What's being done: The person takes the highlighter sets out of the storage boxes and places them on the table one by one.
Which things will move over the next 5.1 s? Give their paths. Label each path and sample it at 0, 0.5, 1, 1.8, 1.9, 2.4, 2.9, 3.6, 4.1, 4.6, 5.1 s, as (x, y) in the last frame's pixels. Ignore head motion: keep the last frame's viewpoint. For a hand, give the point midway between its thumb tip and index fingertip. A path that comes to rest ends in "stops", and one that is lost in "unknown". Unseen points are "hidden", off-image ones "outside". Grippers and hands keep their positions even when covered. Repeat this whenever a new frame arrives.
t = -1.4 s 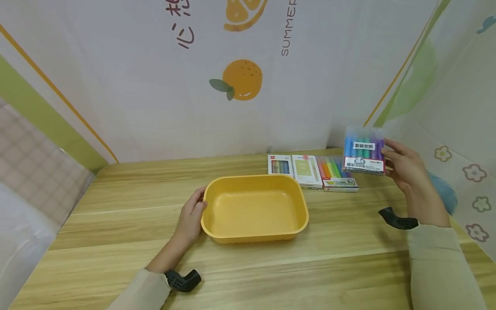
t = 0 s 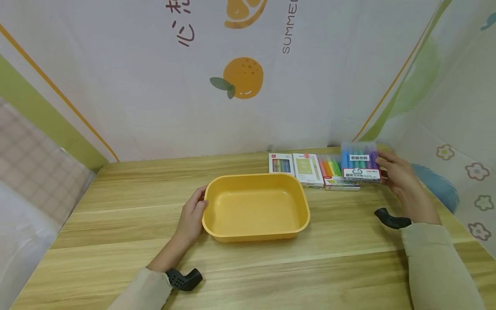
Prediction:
clear pack of blue, green and purple highlighters: (360, 161) (360, 165) (362, 165) (366, 168) (366, 168) (369, 169) (371, 168) (373, 171) (369, 170) stops
right hand: (371, 154) (372, 158) (373, 160) (378, 163) (378, 163) (380, 163) (382, 163) (384, 162) (382, 162) (381, 163) (375, 164)

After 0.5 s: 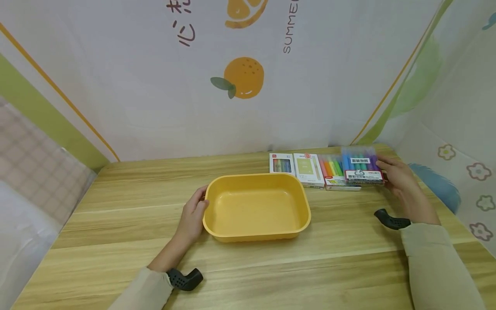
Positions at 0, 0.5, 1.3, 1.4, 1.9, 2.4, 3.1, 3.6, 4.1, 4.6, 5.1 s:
clear pack of blue, green and purple highlighters: (361, 164) (362, 165) (367, 168) (367, 168) (370, 169) (372, 168) (374, 171) (370, 170) stops
right hand: (373, 158) (374, 160) (379, 163) (378, 163) (381, 163) (383, 163) (385, 162) (383, 162) (382, 163) (376, 164) (376, 165)

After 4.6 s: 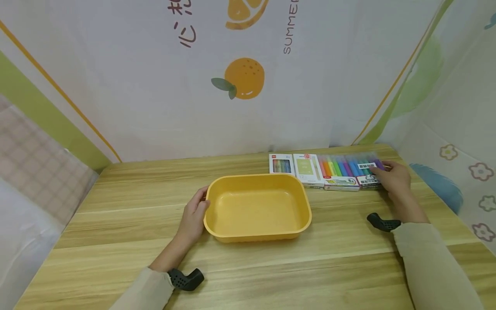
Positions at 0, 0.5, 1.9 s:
right hand: (376, 164) (376, 165) (367, 153)

